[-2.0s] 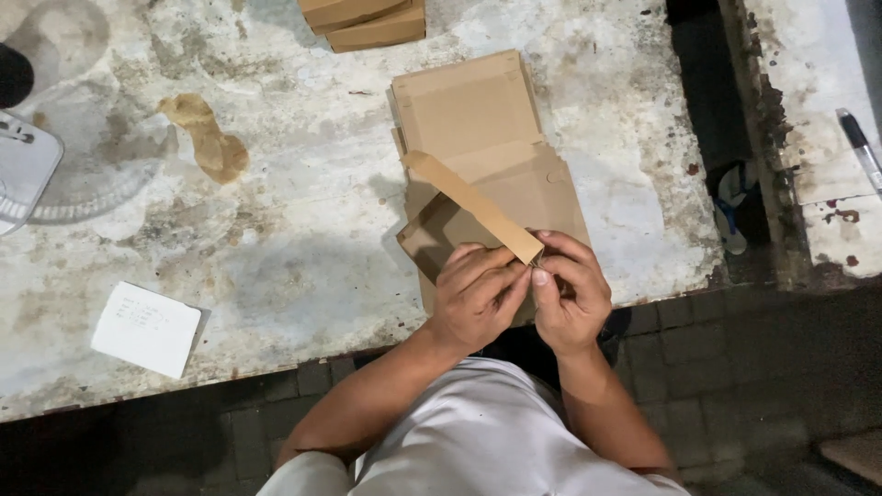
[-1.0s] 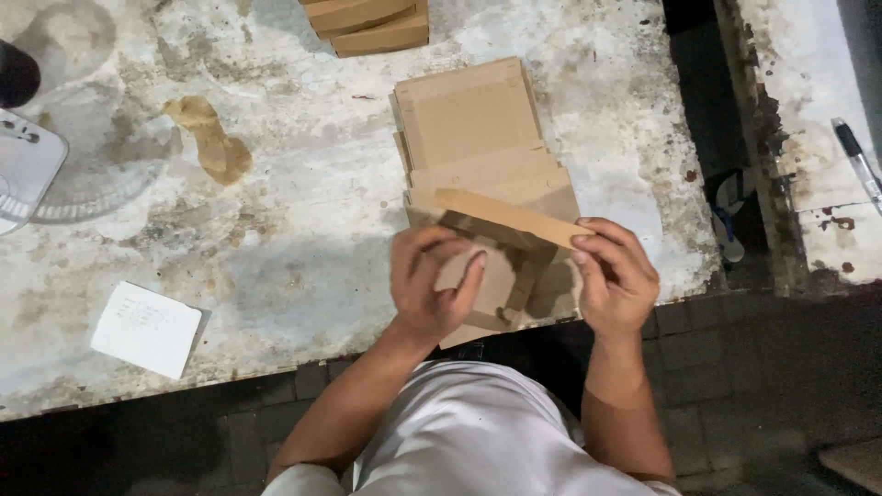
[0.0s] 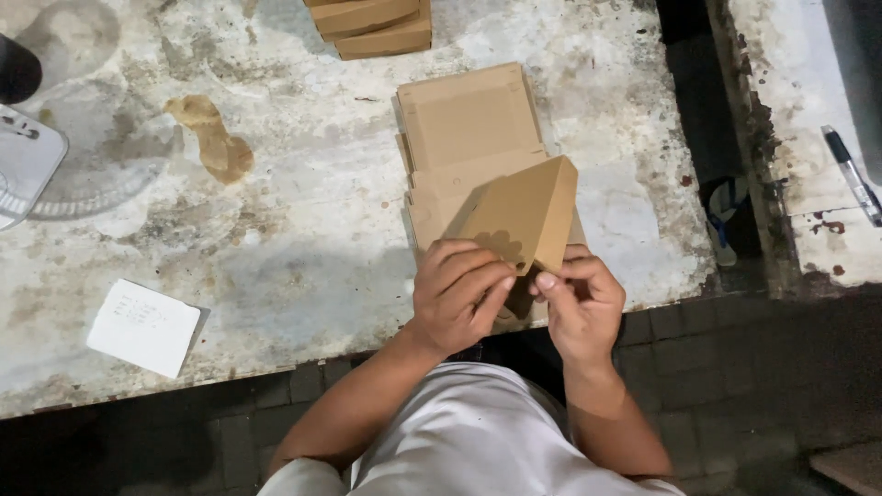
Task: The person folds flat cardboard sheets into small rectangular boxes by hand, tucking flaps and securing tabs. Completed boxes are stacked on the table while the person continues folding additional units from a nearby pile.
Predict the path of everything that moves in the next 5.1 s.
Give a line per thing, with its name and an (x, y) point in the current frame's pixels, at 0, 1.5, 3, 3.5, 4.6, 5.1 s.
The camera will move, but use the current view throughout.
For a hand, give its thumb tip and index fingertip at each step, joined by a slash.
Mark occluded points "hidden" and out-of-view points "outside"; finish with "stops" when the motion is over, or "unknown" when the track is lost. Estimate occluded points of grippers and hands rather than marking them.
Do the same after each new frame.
brown cardboard box: (513, 227) (542, 256) (497, 201) (506, 231) outside hidden
left hand: (512, 272)/(515, 272) (531, 286)/(544, 275) (478, 266)/(473, 255) (464, 261)/(487, 225) (490, 164)/(502, 154) (562, 349)/(546, 332)
right hand: (543, 275)/(551, 275) (530, 279)/(528, 270) (491, 266)/(507, 248) (573, 263)/(574, 252) (561, 276)/(590, 246) (575, 260)/(581, 248)

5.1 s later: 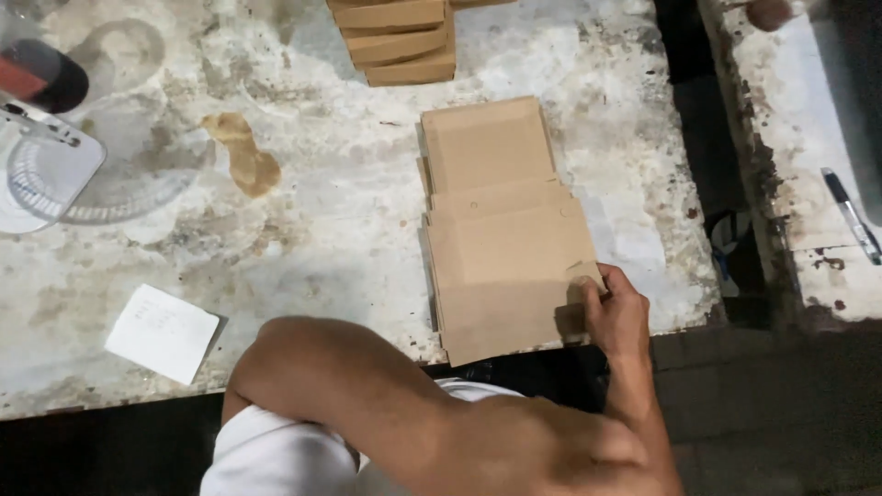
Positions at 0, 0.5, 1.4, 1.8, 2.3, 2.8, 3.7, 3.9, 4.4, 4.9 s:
brown cardboard box blank with round hole: (504, 227) (509, 215) (497, 213) (525, 192) (498, 197) (485, 216) (543, 283) (563, 241) (503, 169) (624, 215)
left hand: (587, 362)/(571, 346) (544, 335)/(540, 303) (494, 310)/(492, 313) (513, 298)/(516, 298) (517, 300)/(511, 282) (508, 303)/(522, 276) (477, 236)/(474, 205) (468, 220)/(466, 211) (494, 261)/(493, 272) (511, 274)/(512, 267)
right hand: (584, 281)/(591, 270) (595, 297)/(597, 304) (545, 300)/(549, 298) (527, 300)/(541, 296) (528, 299)/(530, 297) (522, 299)/(536, 301) (628, 259)/(656, 228) (634, 242)/(637, 230) (532, 280)/(534, 277) (526, 285)/(529, 268)

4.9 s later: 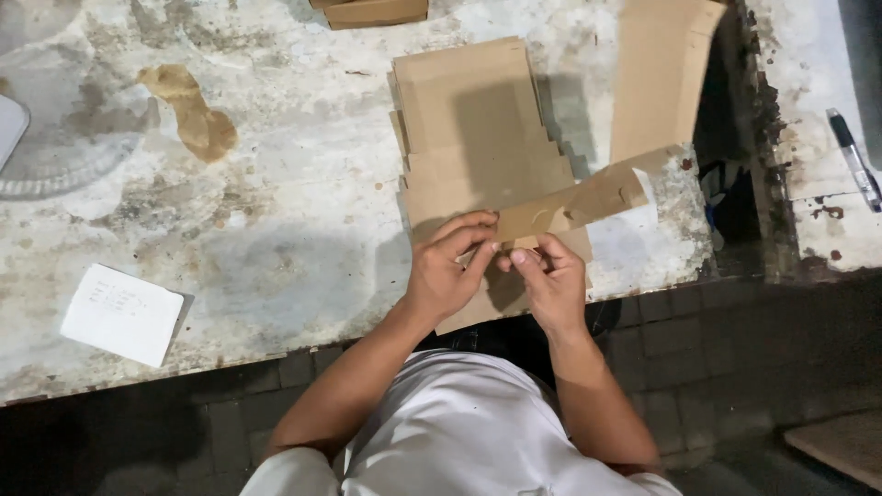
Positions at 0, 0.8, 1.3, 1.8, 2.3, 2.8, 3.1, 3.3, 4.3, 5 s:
brown cardboard box blank with round hole: (620, 172) (613, 161) (596, 150) (510, 174) (497, 183) (462, 198) (470, 210) (455, 222) (450, 203) (526, 183)
left hand: (497, 243)/(498, 235) (511, 243)/(515, 235) (507, 250)/(506, 246) (445, 240)/(438, 213) (561, 254)/(546, 223) (507, 205)/(514, 203) (514, 238)/(514, 236) (516, 244)/(518, 245) (495, 258)/(507, 248) (489, 231)/(455, 188)
right hand: (514, 253)/(517, 234) (515, 245)/(523, 233) (514, 250)/(522, 246) (609, 244)/(617, 232) (519, 264)/(555, 217) (527, 250)/(533, 257) (545, 242)/(541, 261) (530, 243)/(532, 253) (490, 256)/(505, 248) (577, 232)/(617, 203)

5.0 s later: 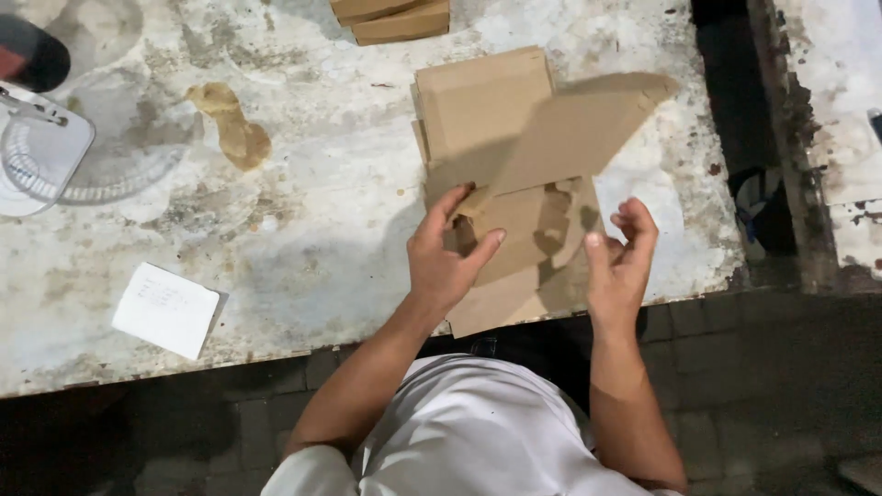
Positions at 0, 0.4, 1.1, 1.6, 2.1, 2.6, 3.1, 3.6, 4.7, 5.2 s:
brown cardboard box blank with round hole: (537, 186) (554, 237) (591, 286) (592, 295) (518, 248) (528, 244) (520, 239) (481, 230) (488, 217) (489, 217)
left hand: (501, 233)/(468, 191) (539, 274)/(538, 258) (543, 266)/(536, 258) (524, 271)/(540, 261) (460, 217)/(473, 213) (480, 225)/(481, 212) (529, 249)/(509, 225) (547, 271)/(544, 267) (535, 270)/(535, 270) (531, 273)/(527, 269)
right hand: (591, 236)/(633, 207) (565, 252)/(576, 238) (550, 250)/(566, 239) (546, 256)/(560, 245) (565, 262)/(584, 253) (614, 241)/(596, 217) (553, 249)/(595, 230) (544, 272)/(560, 247) (539, 277)/(548, 267) (533, 277)/(544, 269)

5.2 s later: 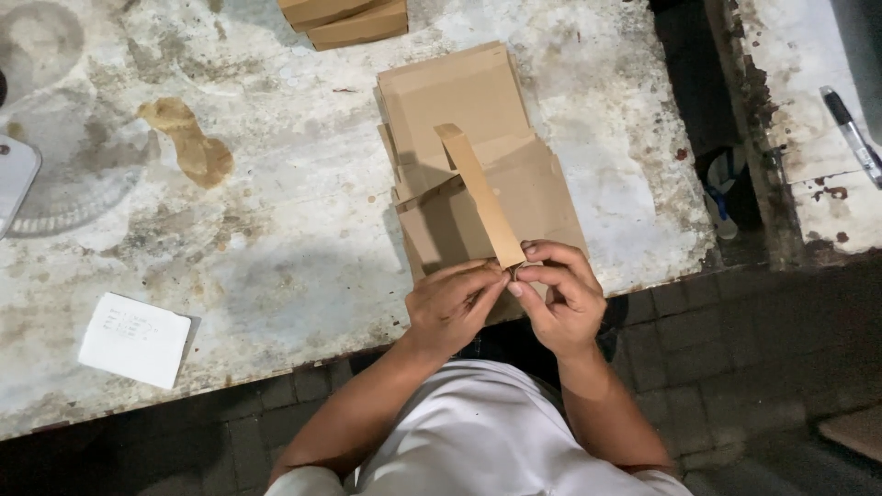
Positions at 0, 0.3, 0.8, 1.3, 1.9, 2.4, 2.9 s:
brown cardboard box blank with round hole: (462, 220) (462, 221) (454, 229) (496, 244) (487, 203) (491, 221) (541, 206)
left hand: (507, 274)/(503, 271) (506, 275)/(498, 269) (515, 269)/(518, 267) (472, 241)/(462, 216) (503, 266)/(506, 254) (512, 310)/(528, 295) (518, 289)/(520, 288)
right hand: (510, 278)/(521, 269) (513, 280)/(526, 272) (517, 278)/(542, 247) (551, 258)/(554, 252) (579, 282)/(555, 254) (566, 278)/(550, 264) (549, 280)/(560, 274)

